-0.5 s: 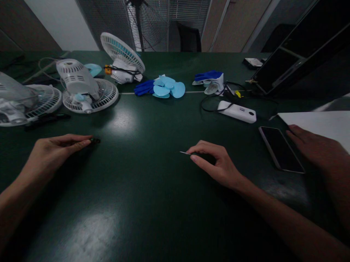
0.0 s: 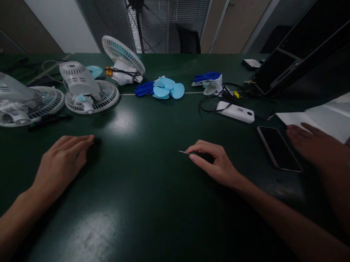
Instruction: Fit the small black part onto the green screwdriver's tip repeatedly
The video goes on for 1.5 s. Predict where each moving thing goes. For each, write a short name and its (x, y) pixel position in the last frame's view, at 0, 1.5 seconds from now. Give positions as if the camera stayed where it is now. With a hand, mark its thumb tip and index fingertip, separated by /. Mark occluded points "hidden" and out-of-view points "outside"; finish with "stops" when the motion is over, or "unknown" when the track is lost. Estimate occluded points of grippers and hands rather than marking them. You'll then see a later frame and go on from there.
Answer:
green-handled screwdriver: (200, 155) (195, 165)
small black part: (96, 140) (169, 166)
left hand: (90, 149)/(95, 140) (173, 170)/(175, 166)
right hand: (192, 157)/(186, 154) (189, 168)/(182, 163)

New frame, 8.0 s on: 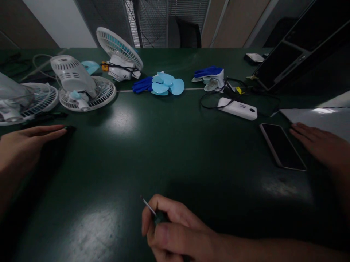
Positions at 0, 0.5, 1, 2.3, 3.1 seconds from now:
green-handled screwdriver: (160, 218) (167, 212) (222, 124) (185, 166) (195, 151)
small black part: hidden hidden (70, 129) (156, 166) (94, 136)
right hand: (141, 261)/(126, 248) (154, 239)/(154, 233) (216, 116)/(212, 121) (178, 169)/(173, 164) (186, 155)/(182, 150)

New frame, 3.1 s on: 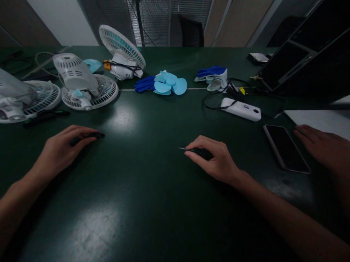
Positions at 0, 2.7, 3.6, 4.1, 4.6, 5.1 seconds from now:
small black part: (97, 135) (91, 135) (92, 134) (92, 133) (97, 133) (168, 163)
left hand: (96, 140)/(99, 133) (87, 138)/(85, 131) unknown
right hand: (190, 156)/(186, 151) (189, 157)/(187, 152) (189, 157)/(186, 152) (189, 157)/(186, 152) (189, 157)/(187, 153) (189, 163)/(187, 159)

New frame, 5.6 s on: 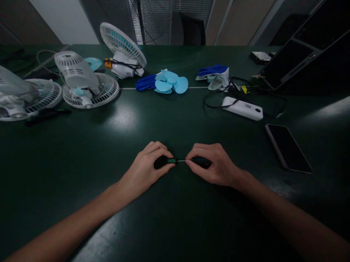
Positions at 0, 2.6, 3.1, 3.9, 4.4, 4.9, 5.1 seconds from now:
small black part: (170, 161) (91, 134) (91, 134) (93, 132) stops
left hand: (173, 165)/(174, 160) (78, 136)/(75, 130) unknown

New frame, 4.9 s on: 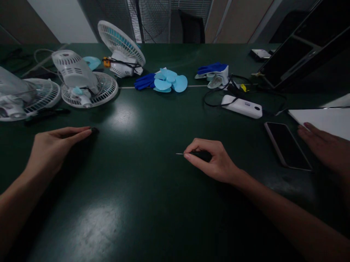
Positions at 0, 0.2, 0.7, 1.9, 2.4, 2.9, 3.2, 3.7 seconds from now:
small black part: (94, 131) (94, 131) hidden (175, 159) (175, 160) (174, 162) (174, 162) (156, 160)
right hand: (187, 157)/(186, 156) (188, 157)/(185, 156) (187, 157)/(185, 156) (195, 160)/(194, 159) (193, 159)/(191, 159) (192, 162)/(190, 162) (189, 163)/(187, 164) (191, 158)/(188, 158)

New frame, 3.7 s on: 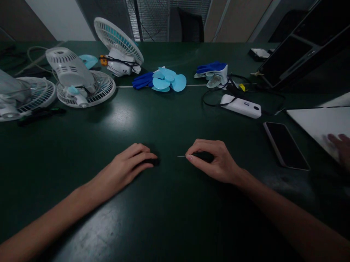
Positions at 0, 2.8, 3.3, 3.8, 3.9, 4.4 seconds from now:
small black part: (154, 162) (84, 135) (84, 135) (84, 135) (87, 135) (87, 134)

